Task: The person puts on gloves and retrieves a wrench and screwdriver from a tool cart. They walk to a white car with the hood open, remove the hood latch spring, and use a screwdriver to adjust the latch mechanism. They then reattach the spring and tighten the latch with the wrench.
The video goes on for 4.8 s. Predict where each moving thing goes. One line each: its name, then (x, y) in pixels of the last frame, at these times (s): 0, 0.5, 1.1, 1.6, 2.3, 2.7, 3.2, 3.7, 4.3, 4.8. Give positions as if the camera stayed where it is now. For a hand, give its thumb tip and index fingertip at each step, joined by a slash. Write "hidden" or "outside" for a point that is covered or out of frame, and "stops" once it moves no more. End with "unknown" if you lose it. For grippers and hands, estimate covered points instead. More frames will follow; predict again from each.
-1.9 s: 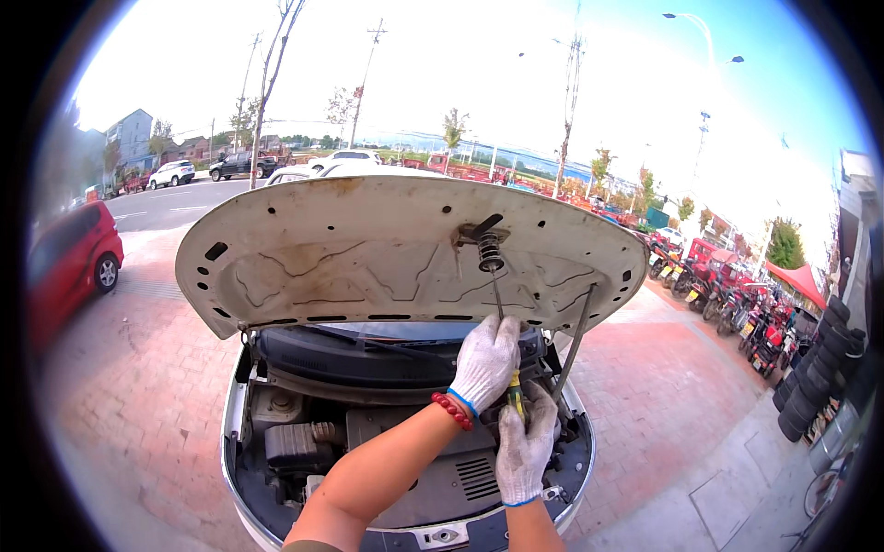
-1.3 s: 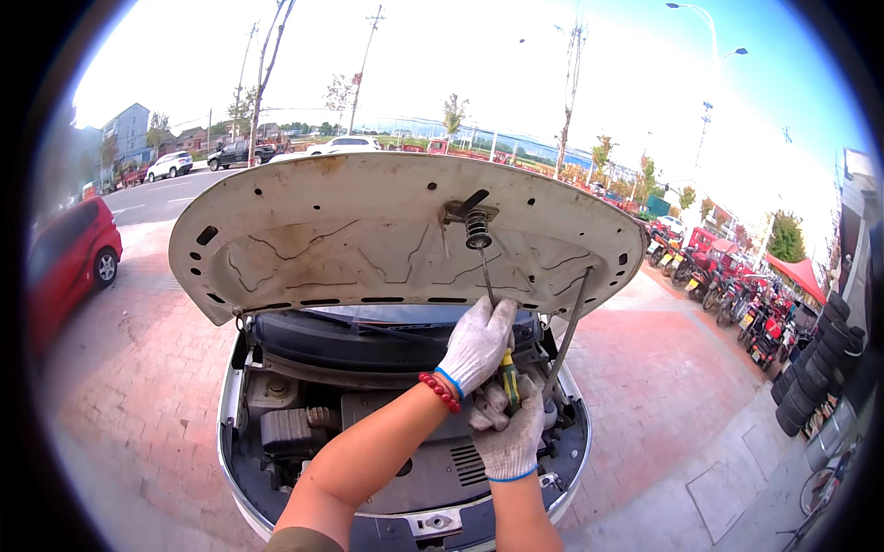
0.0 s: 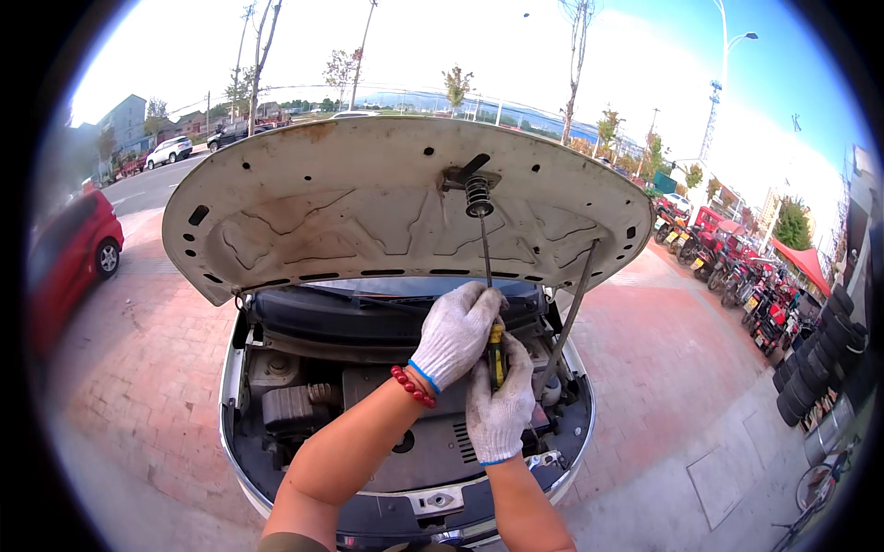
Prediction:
yellow-handled screwdriver: (493, 312) (489, 314) (500, 312) (497, 315) (505, 312) (507, 312) (509, 314) (502, 319) (446, 491) (481, 500)
silver combination wrench: hidden hidden hidden hidden (516, 492) (516, 492) (516, 492) (516, 492) (516, 492) (496, 492)
left hand: (494, 294)/(496, 306) (485, 228)/(494, 231) (487, 225)/(499, 227) (493, 253)/(509, 256) (505, 250)/(513, 256) (504, 249)/(515, 254) (503, 246)/(513, 251) (509, 270)/(521, 274) (450, 501)/(451, 509) (470, 520)/(460, 514)
right hand: (495, 353)/(508, 333) (491, 356)/(503, 335) (495, 362)/(512, 337) (519, 352)/(507, 370) (526, 351)/(503, 339) (535, 351)/(516, 354) (518, 359)/(526, 334) (498, 356)/(512, 322) (523, 517)/(524, 508) (505, 495)/(515, 496)

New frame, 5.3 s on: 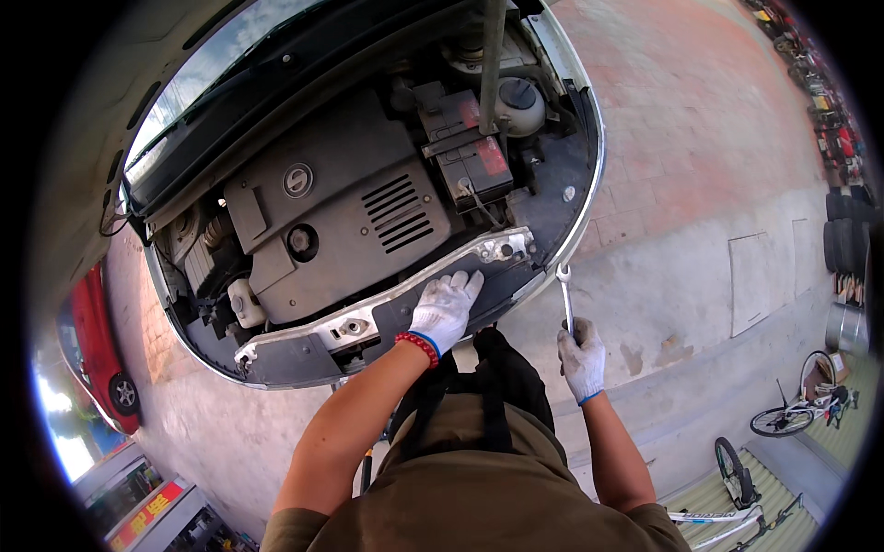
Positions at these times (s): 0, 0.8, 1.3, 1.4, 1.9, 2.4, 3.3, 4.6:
yellow-handled screwdriver: (423, 320) (494, 277) stops
silver combination wrench: (568, 309) (554, 289) (524, 97) outside hidden hidden hidden hidden
left hand: (462, 306)/(474, 274) (472, 319)/(461, 284) (330, 279)/(306, 246) (217, 253)/(186, 220) unknown
right hand: (562, 332)/(568, 325) (568, 318)/(559, 306) (585, 205)/(563, 132) unknown

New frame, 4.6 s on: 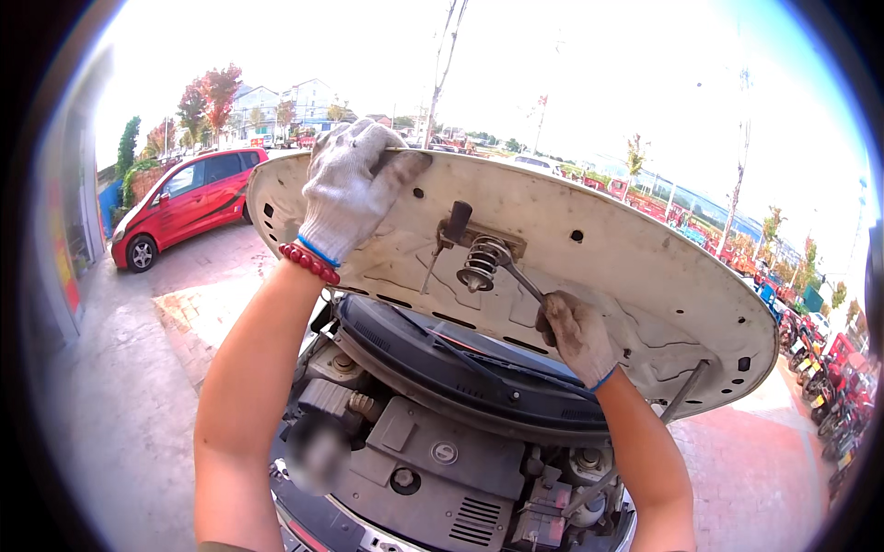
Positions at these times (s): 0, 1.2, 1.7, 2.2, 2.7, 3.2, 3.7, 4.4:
silver combination wrench: (529, 287) (587, 410) outside outside outside outside (295, 468) (289, 457)
left hand: (415, 155)/(395, 156) (416, 162)/(393, 157) (475, 270)/(437, 226) (508, 429)/(481, 372) outside outside (297, 473)/(291, 469) (291, 467)/(285, 462)
right hand: (547, 295)/(539, 321) (593, 413)/(585, 438) outside outside outside outside outside outside

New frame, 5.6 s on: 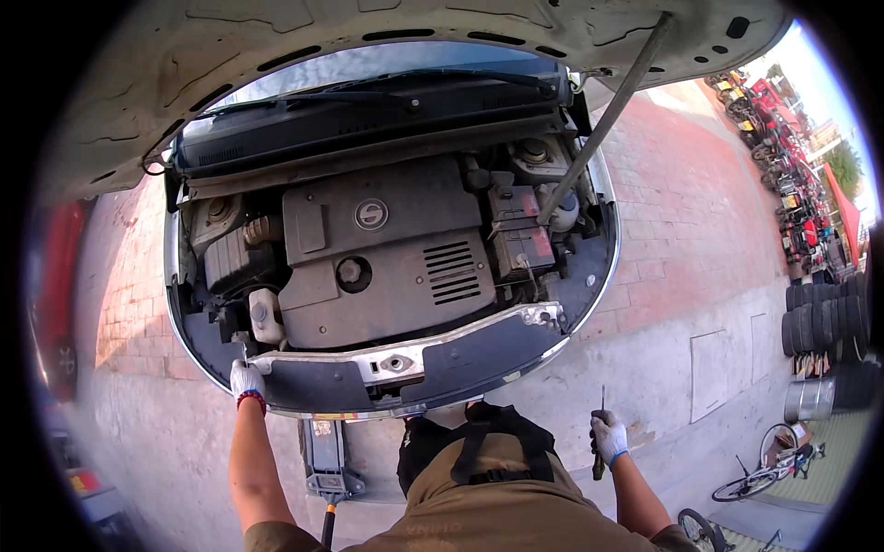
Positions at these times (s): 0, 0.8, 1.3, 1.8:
yellow-handled screwdriver: (601, 435) (641, 334) (660, 247) (622, 71)
silver combination wrench: (243, 355) (552, 378) (674, 242) (629, 77)
left hand: (250, 361)/(249, 365) (550, 349)/(540, 338) unknown
right hand: (594, 419)/(592, 415) (549, 367)/(546, 358) (663, 235)/(664, 224) (614, 80)/(613, 82)

